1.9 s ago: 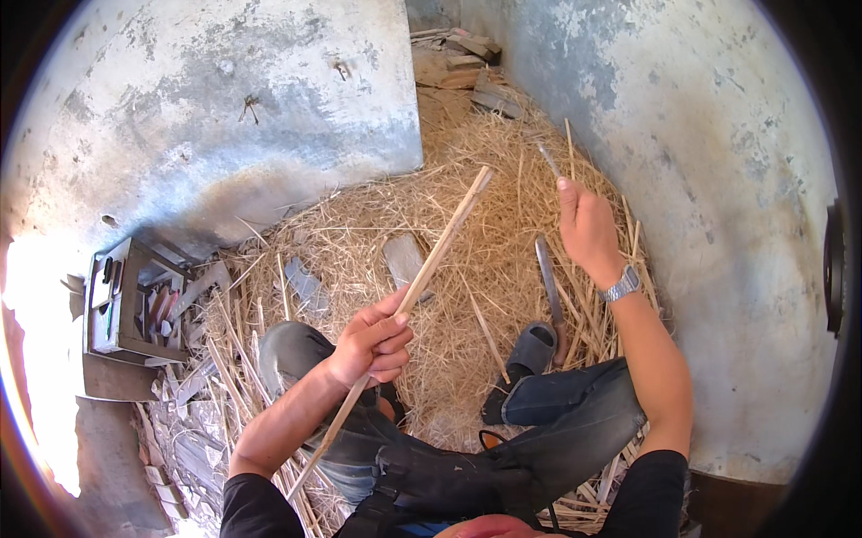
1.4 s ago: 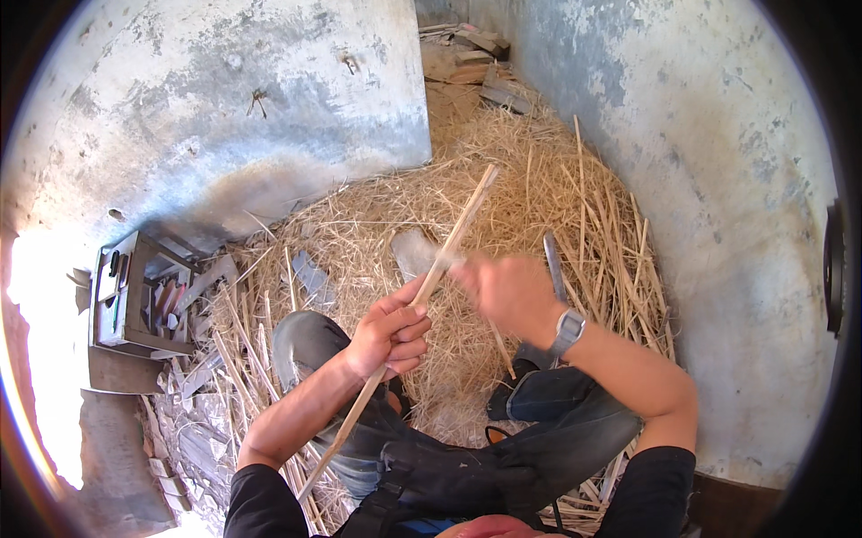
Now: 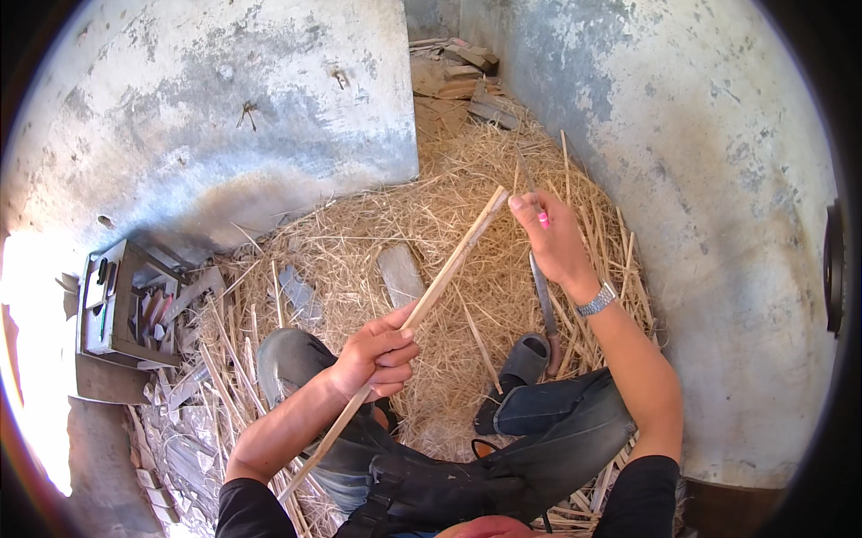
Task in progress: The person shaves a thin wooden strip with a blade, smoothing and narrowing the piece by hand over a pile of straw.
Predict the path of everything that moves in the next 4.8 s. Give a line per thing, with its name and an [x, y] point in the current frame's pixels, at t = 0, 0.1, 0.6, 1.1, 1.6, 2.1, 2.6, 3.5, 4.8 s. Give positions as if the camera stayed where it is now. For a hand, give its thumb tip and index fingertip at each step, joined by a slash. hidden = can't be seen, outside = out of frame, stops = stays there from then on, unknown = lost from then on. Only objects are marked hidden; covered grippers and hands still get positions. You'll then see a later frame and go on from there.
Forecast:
thin wooden strip: [408, 328] [411, 331] [409, 343] [394, 362] [383, 368] [391, 360] [398, 370] [399, 367] [441, 344]
small knife with pink handle: [535, 198] [532, 204] [509, 233] [450, 282] [431, 308] [472, 242] [562, 169] [481, 245] [593, 180]
left hand: [409, 335]/[429, 301] [413, 338]/[434, 304] [420, 331]/[439, 300] [421, 320]/[433, 289] [404, 321]/[419, 296] [408, 328]/[422, 291] [411, 347]/[433, 314] [425, 327]/[440, 301] [431, 375]/[451, 342]
right hand: [515, 202]/[523, 222] [504, 206]/[511, 219] [490, 235]/[483, 241] [457, 291]/[476, 304] [443, 293]/[467, 297] [477, 248]/[493, 269] [551, 182]/[559, 211] [484, 253]/[493, 265] [572, 175]/[561, 192]

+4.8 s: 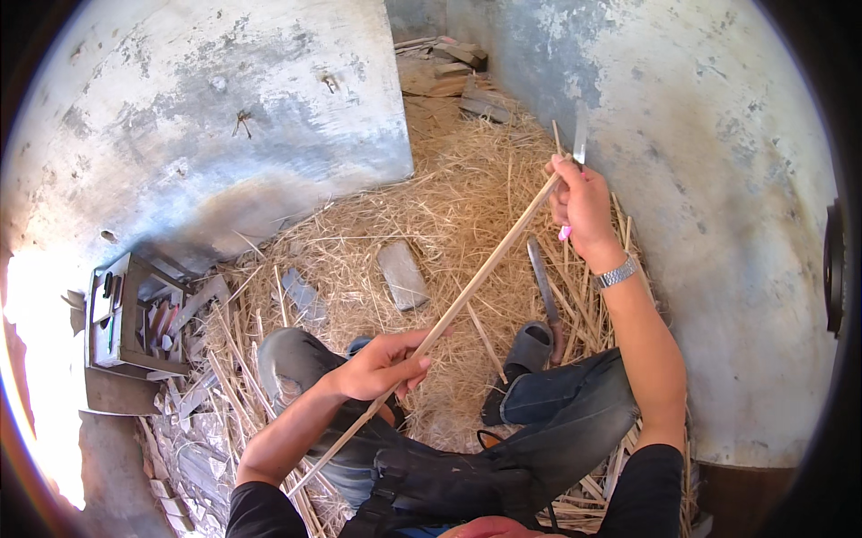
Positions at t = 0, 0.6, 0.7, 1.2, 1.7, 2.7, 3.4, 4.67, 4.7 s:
thin wooden strip: [438, 331] [434, 303] [439, 305] [424, 288] [424, 298] [429, 288] [424, 295] [461, 299] [461, 298]
small knife with pink handle: [578, 163] [555, 162] [550, 164] [408, 306] [426, 275] [520, 161] [430, 309] [594, 164] [592, 163]
left hand: [430, 361]/[448, 329] [417, 348]/[434, 311] [421, 348]/[436, 312] [415, 326]/[426, 295] [415, 329]/[436, 300] [414, 312]/[434, 290] [411, 315]/[426, 283] [409, 342]/[452, 331] [410, 341]/[453, 330]
right hand: [556, 158]/[547, 177] [562, 170]/[557, 147] [559, 172]/[554, 145] [453, 297]/[415, 272] [462, 277]/[435, 243] [520, 175]/[518, 146] [434, 301]/[458, 298] [563, 161]/[554, 166] [562, 161]/[554, 167]

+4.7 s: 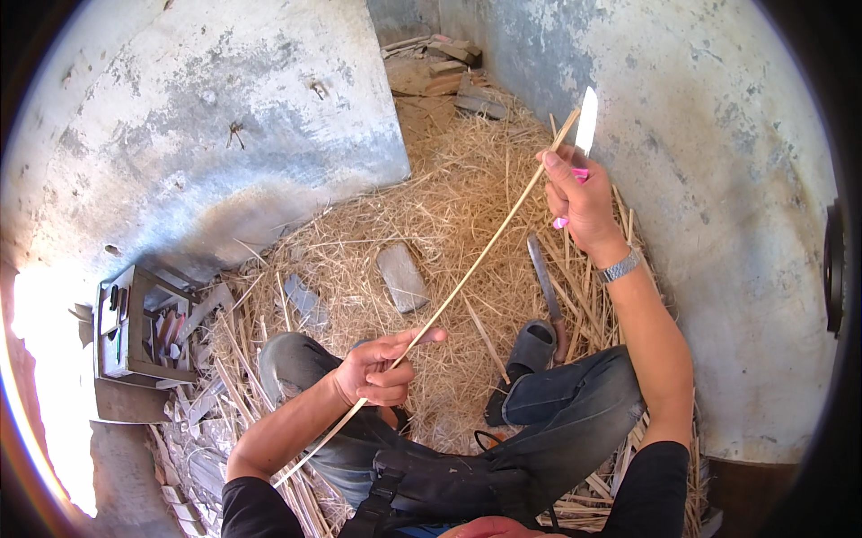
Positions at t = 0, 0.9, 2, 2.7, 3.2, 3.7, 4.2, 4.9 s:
thin wooden strip: [447, 304] [471, 349] [461, 370] [452, 382] [458, 378] [472, 375] [463, 383] [452, 388]
small knife with pink handle: [580, 157] [655, 249] hidden hidden [547, 335] [499, 373] [550, 327] [608, 326]
left hand: [398, 348]/[442, 336] [393, 396]/[404, 382] [438, 391]/[454, 369] [446, 397]/[460, 374] [435, 402]/[443, 385] [443, 403]/[454, 376] [423, 413]/[445, 385] [373, 434]/[392, 414]
right hand: [548, 157]/[540, 163] [656, 237]/[650, 250] [548, 345]/[536, 325] [532, 355]/[517, 335] [543, 346]/[543, 327] [503, 382]/[514, 382] [552, 336]/[564, 341] [603, 333]/[599, 339]

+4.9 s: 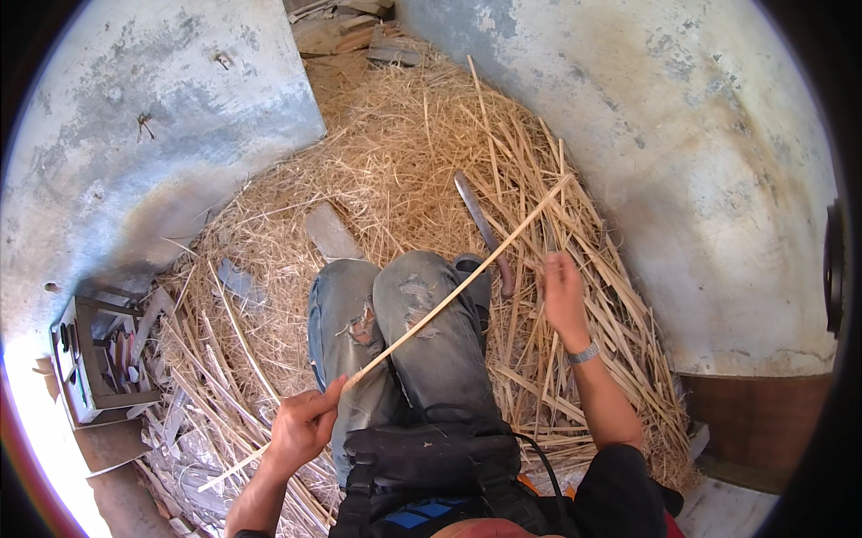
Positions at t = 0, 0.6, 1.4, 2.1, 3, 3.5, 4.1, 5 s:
thin wooden strip: [401, 340] [399, 342] [388, 339] [387, 336] [382, 340] [383, 338] [380, 342] [358, 336]
small knife with pink handle: [552, 252] [470, 297] [489, 271] [584, 197] [573, 201] [579, 201] [497, 260] [548, 209]
left hand: [332, 407]/[346, 381] [318, 412]/[330, 392] [308, 407]/[319, 392] [303, 411]/[313, 395] [297, 411]/[305, 398] [291, 408]/[300, 398] [295, 410]/[304, 398] [291, 414]/[296, 399]
right hand: [548, 258]/[545, 265] [487, 291]/[500, 297] [510, 257]/[517, 269] [576, 209]/[573, 223] [564, 207]/[564, 221] [553, 196]/[559, 194] [496, 265]/[512, 282] [525, 200]/[517, 206]

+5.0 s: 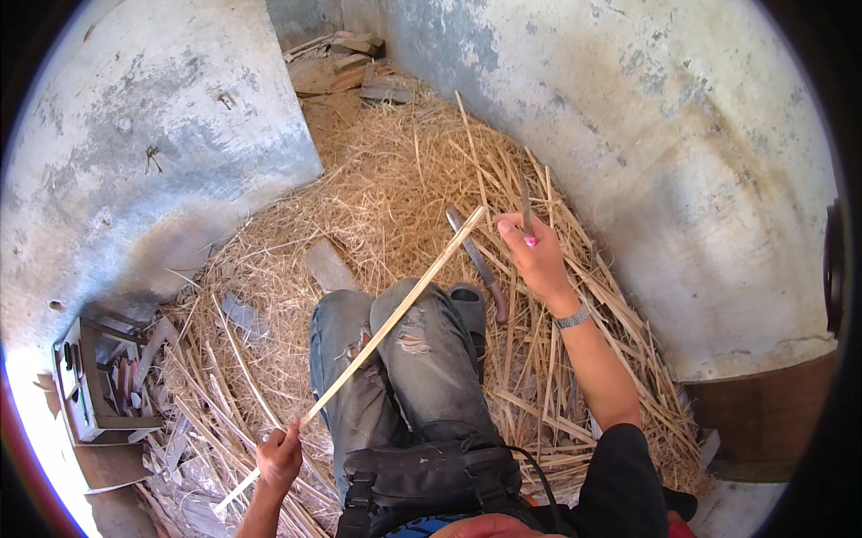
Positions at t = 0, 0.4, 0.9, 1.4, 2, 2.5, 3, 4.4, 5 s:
thin wooden strip: [358, 362] [384, 350] [422, 302] [236, 249] [343, 301] [426, 292] [432, 329] [415, 321] [398, 335]
small knife with pink handle: [529, 231] [539, 210] [534, 225] [514, 236] [461, 246] [540, 219] [531, 213] [426, 331] [455, 261]
left hand: [293, 437]/[298, 421] [321, 422]/[323, 399] [378, 355]/[386, 325] [239, 288]/[252, 287] [341, 282]/[353, 262] [345, 377]/[334, 351] [390, 402]/[391, 385] [387, 386]/[379, 385] [371, 413]/[373, 413]
right hand: [506, 225]/[501, 232] [512, 207]/[509, 215] [498, 225]/[505, 246] [482, 241]/[475, 238] [429, 247]/[427, 224] [531, 188]/[518, 200] [530, 186]/[510, 194] [421, 343]/[451, 339] [467, 276]/[485, 278]

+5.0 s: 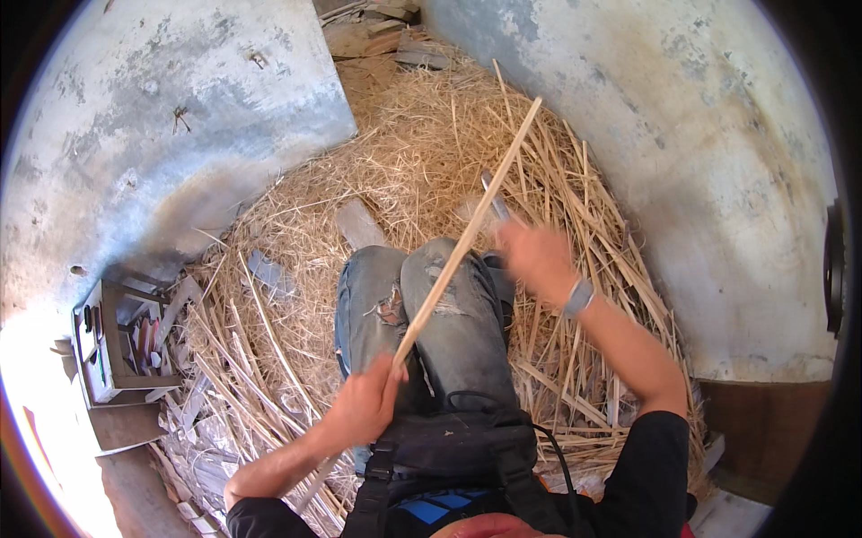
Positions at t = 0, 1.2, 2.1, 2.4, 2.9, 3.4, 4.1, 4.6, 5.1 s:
thin wooden strip: [434, 296] [466, 299] [465, 296] [462, 301] [477, 298] [464, 302] [479, 300] [475, 294] [471, 308]
small knife with pink handle: [496, 226] [486, 290] [522, 259] [570, 189] [659, 162] [554, 219] [598, 208] [629, 200] [574, 196]
left hand: [399, 374]/[400, 375] [412, 370]/[414, 373] [400, 376]/[401, 380] [399, 376]/[399, 383] [390, 380]/[391, 387] [384, 383]/[381, 382] [380, 383]/[379, 384] [416, 369]/[425, 352] [441, 358]/[443, 337]
right hand: [507, 241]/[524, 245] [504, 274]/[520, 280] [523, 262]/[540, 274] [578, 196]/[582, 221] [657, 163]/[652, 193] [561, 221]/[569, 244] [637, 174]/[644, 188] [633, 199]/[612, 220] [574, 199]/[576, 215]

